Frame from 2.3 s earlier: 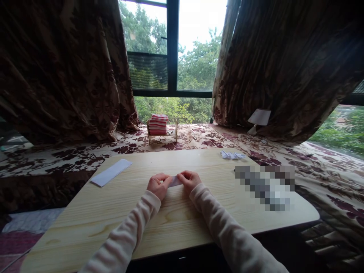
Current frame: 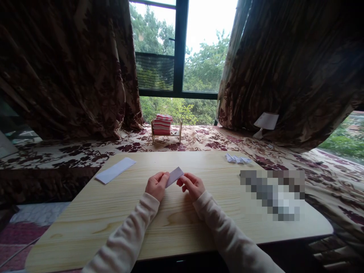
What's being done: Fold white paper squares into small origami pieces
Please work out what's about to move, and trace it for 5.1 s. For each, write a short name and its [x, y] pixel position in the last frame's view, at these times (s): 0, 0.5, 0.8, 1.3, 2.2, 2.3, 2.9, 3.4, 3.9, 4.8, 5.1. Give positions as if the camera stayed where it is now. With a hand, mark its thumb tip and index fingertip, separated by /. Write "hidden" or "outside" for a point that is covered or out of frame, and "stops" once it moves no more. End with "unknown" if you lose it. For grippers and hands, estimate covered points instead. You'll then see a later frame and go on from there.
small creased white paper: [174, 177] [174, 177] [176, 179] [173, 178] [174, 178] [174, 178] [173, 179] [173, 179] [174, 179] [173, 201] [173, 227]
left hand: [170, 173]/[172, 178] [171, 174]/[172, 180] [173, 175]/[173, 183] [178, 180]/[175, 176] [173, 176]/[174, 177] [173, 175]/[174, 177] [173, 175]/[173, 176] [173, 175]/[175, 176] [173, 176]/[172, 170] [150, 204]/[157, 208] [147, 222]/[160, 218]
right hand: [181, 176]/[177, 180] [180, 177]/[178, 177] [179, 180]/[179, 167] [181, 176]/[178, 174] [186, 170]/[184, 182] [185, 171]/[183, 183] [183, 172]/[183, 182] [183, 173]/[182, 181] [179, 178]/[179, 182] [186, 189]/[188, 193] [193, 218]/[195, 224]

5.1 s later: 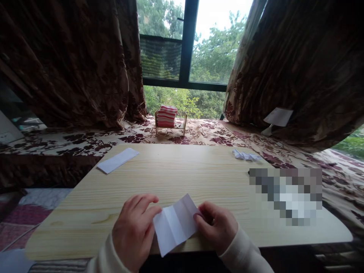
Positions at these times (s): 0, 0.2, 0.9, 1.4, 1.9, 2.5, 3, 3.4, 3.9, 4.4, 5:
small creased white paper: [177, 224] [174, 223] [179, 231] [180, 232] [180, 233] [180, 234] [180, 234] [181, 235] [180, 233] [182, 230] [182, 233]
left hand: [149, 218]/[163, 214] [187, 265]/[193, 253] [185, 250]/[187, 228] [186, 250]/[189, 224] [181, 248]/[188, 226] [179, 248]/[188, 226] [179, 247]/[188, 227] [179, 247]/[188, 227] [180, 247]/[184, 230] [184, 244]/[192, 223] [174, 226]/[183, 209]
right hand: [198, 215]/[200, 221] [195, 222]/[199, 230] [196, 219]/[189, 210] [193, 223]/[188, 226] [189, 230]/[182, 224] [188, 227]/[184, 228] [188, 228]/[185, 230] [190, 230]/[183, 228] [192, 234]/[184, 229] [196, 243]/[183, 230] [196, 246]/[185, 236]

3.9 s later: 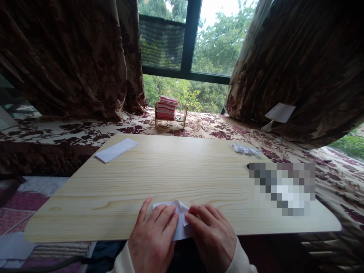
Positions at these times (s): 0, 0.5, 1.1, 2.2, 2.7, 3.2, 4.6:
left hand: [179, 233]/[183, 217] [183, 230]/[190, 212] [174, 214]/[182, 198] [178, 227]/[183, 210] stops
right hand: [191, 222]/[183, 216] [194, 230]/[182, 217] [194, 233]/[184, 223] [196, 226]/[188, 224] [196, 227]/[188, 226] [194, 226]/[187, 226] [197, 222]/[188, 222]

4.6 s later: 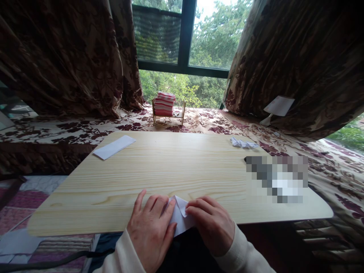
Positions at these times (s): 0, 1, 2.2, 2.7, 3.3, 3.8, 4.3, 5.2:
small creased white paper: [180, 215] [179, 210] [179, 221] [178, 234] [188, 210] [180, 159] [181, 167] [178, 164]
left hand: [175, 218]/[179, 201] [184, 223]/[188, 204] [171, 205]/[177, 204] [174, 198]/[176, 204] [188, 188]/[187, 191] [177, 152]/[176, 155] [181, 155]/[181, 157] [173, 152]/[174, 155]
right hand: [192, 213]/[184, 214] [191, 218]/[183, 212] [197, 220]/[186, 218] [203, 227]/[188, 223] [215, 203]/[202, 193] [181, 146]/[182, 147] [189, 143]/[188, 145] [177, 151]/[177, 153]

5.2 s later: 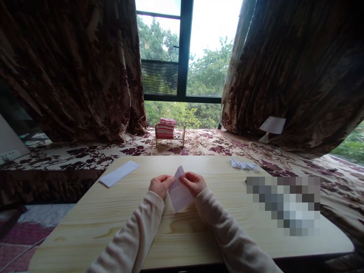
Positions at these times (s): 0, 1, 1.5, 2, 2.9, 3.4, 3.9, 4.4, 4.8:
right hand: [179, 178]/[179, 179] [183, 182]/[177, 182] [181, 182]/[174, 182] [180, 183]/[173, 184] [181, 179]/[180, 178] [184, 175]/[183, 176] [186, 174]/[184, 173] [185, 175]/[183, 175] [185, 176]/[183, 176]

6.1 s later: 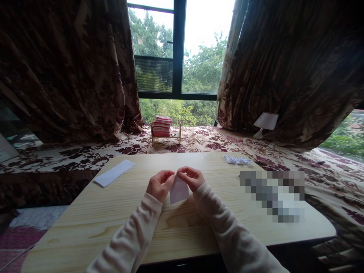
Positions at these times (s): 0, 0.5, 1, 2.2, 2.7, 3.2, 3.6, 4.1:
left hand: [174, 176]/[175, 175] [176, 178]/[178, 184] [172, 174]/[174, 178] [173, 178]/[172, 182] [173, 174]/[173, 176] [173, 177]/[176, 175] [173, 175]/[173, 182] [169, 173]/[170, 179]
right hand: [178, 173]/[179, 174] [176, 175]/[178, 176] [180, 170]/[176, 175] [176, 177]/[178, 182] [177, 177]/[176, 180] [178, 174]/[177, 177] [178, 175]/[176, 174] [172, 184]/[170, 178]

